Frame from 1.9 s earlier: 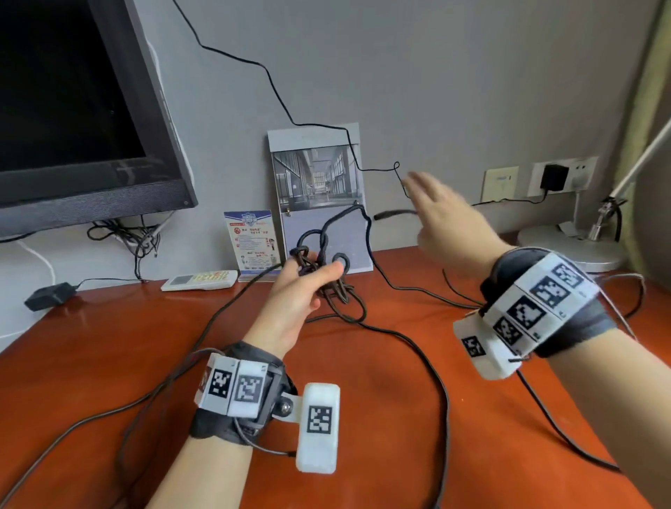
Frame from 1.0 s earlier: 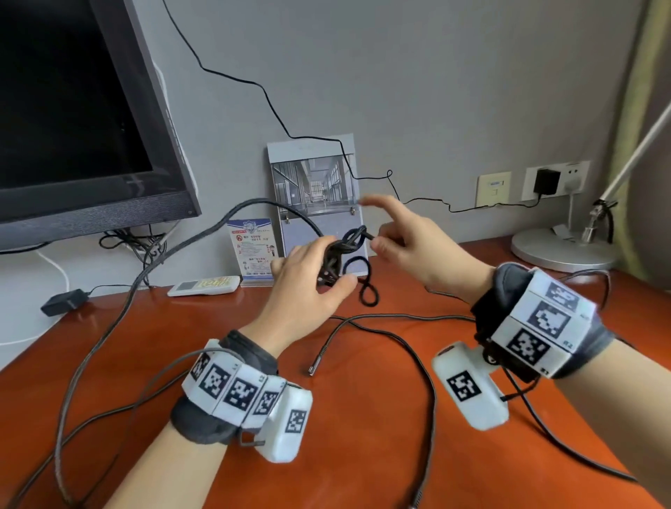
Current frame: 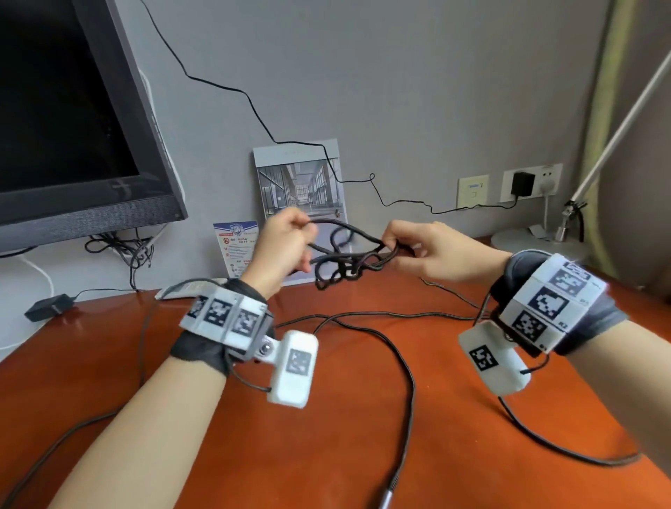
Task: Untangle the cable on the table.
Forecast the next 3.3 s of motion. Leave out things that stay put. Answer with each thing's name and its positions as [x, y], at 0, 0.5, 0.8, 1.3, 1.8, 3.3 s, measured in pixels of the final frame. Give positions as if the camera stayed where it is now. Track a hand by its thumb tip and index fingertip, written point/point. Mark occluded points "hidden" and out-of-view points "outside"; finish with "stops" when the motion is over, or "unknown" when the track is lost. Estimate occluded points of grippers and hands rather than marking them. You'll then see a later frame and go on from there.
thick black braided cable: [348, 262] [388, 302] [419, 269] [411, 303] [409, 296] [387, 319]
left hand: [313, 228]/[315, 230] [382, 244]/[380, 250] [321, 216]/[337, 227] [382, 241]/[389, 235] [345, 210]/[380, 205] [293, 218]/[316, 197]
right hand: [388, 255]/[392, 250] [404, 245]/[403, 241] [464, 250]/[442, 256] [432, 227]/[416, 220] [408, 228]/[409, 243] [463, 250]/[458, 257]

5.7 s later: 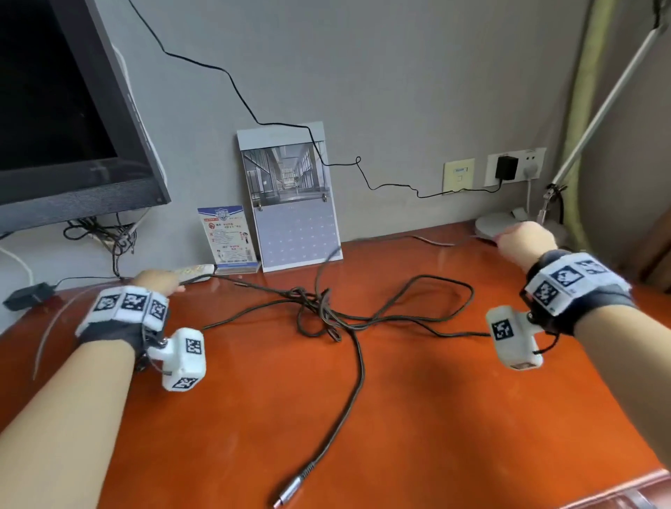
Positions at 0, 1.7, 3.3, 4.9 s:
thick black braided cable: [325, 310] [350, 308] [258, 186] [304, 129]
left hand: [178, 287]/[166, 292] [233, 247]/[232, 241] [283, 171]/[293, 163] [304, 110]/[302, 104]
right hand: [506, 237]/[502, 239] [497, 193]/[506, 178] [325, 116]/[326, 125] [493, 203]/[499, 195]

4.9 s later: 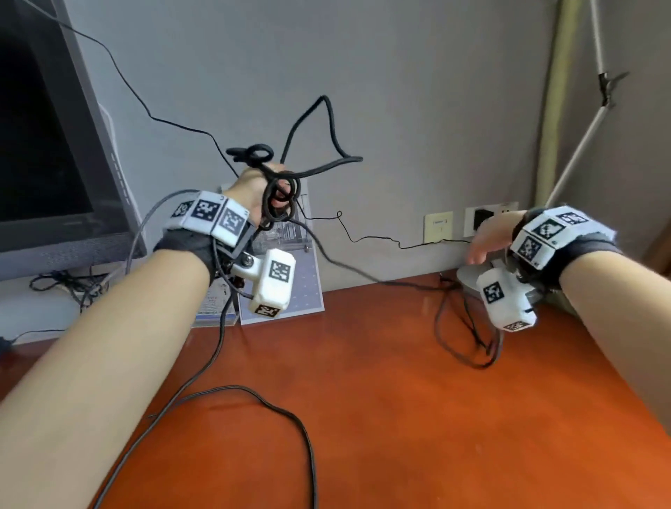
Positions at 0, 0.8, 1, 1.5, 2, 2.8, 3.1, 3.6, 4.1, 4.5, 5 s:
thick black braided cable: [281, 194] [234, 231] [238, 255] [263, 307] [322, 341] [285, 307] [287, 306] [290, 310] [277, 314] [290, 409] [303, 477]
left hand: [282, 175]/[279, 173] [242, 208]/[239, 210] [240, 243]/[243, 244] [267, 276]/[260, 285] [340, 317]/[323, 312] [278, 279]/[259, 279] [284, 284]/[275, 279] [288, 283]/[279, 281] [273, 293]/[265, 292] [279, 387]/[291, 299] [416, 365]/[414, 357]
right hand: [468, 263]/[474, 254] [448, 327]/[454, 333] [445, 325]/[427, 322] [391, 315]/[387, 302] [378, 305]/[378, 313] [456, 301]/[451, 312] [451, 293]/[462, 282] [342, 386]/[324, 370] [365, 330]/[366, 328] [421, 330]/[432, 333] [446, 378]/[431, 392]

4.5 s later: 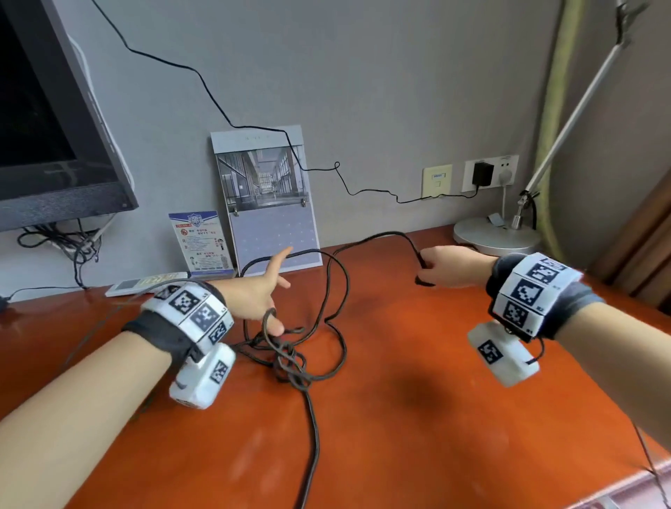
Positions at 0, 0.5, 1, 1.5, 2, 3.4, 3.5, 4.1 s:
thick black braided cable: [294, 352] [308, 409] [306, 406] [301, 382] [304, 394] [291, 377] stops
left hand: [282, 332]/[291, 249] [416, 308]/[413, 301] [394, 264]/[408, 268] [325, 221]/[338, 226] [379, 225]/[362, 239] [372, 153]/[355, 154] [360, 174]/[368, 165] [252, 308]/[253, 314]
right hand: [420, 276]/[432, 278] [444, 319]/[429, 333] [429, 317]/[407, 276] [431, 235]/[432, 257] [397, 236]/[406, 251] [531, 271]/[534, 282] [535, 255]/[530, 259] [345, 297]/[358, 276]

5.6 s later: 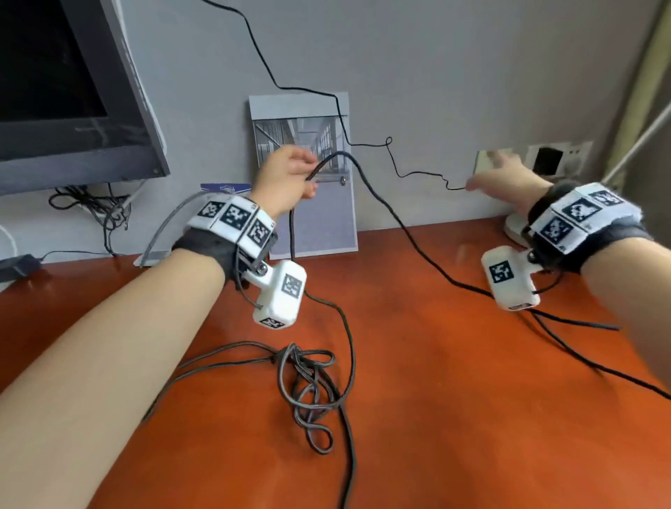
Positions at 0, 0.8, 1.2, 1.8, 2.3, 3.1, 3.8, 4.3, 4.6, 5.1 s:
thick black braided cable: [312, 376] [320, 359] [334, 345] [403, 308] [389, 273] [414, 258] [356, 269] [342, 272] [343, 279] [326, 280]
left hand: [306, 194]/[310, 167] [382, 197]/[404, 194] [397, 173]/[416, 168] [383, 302]/[381, 285] [365, 285]/[370, 274] [390, 237]/[394, 275] [314, 250]/[321, 282] [295, 258]/[292, 274] [296, 267]/[294, 295] [266, 263]/[262, 287]
right hand: [471, 185]/[495, 159] [452, 195]/[416, 176] [377, 324]/[360, 310] [439, 216]/[434, 241] [522, 226]/[512, 238] [405, 276]/[429, 288] [515, 196]/[473, 221] [576, 227]/[568, 231] [583, 203]/[583, 199] [615, 215]/[607, 216]

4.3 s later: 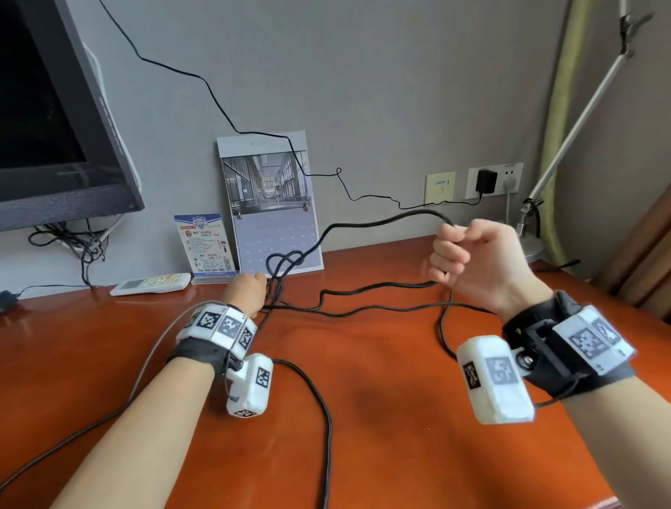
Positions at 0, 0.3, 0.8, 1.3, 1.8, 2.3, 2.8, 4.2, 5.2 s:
thick black braided cable: [294, 283] [295, 290] [281, 292] [303, 295] [311, 281] [288, 294] [309, 284] [309, 291] [290, 292]
left hand: [259, 277]/[258, 292] [259, 285]/[259, 310] [232, 283]/[229, 304] [266, 272]/[256, 298] [287, 269]/[281, 283] [229, 290]/[222, 299] [274, 270]/[269, 283] [259, 286]/[252, 297] [240, 289]/[237, 293]
right hand: [455, 232]/[451, 236] [471, 214]/[468, 211] [505, 223]/[496, 224] [466, 283]/[465, 259] [316, 289]/[322, 294] [470, 202]/[460, 199] [380, 247]/[377, 206] [397, 246]/[394, 214] [415, 188]/[399, 191]

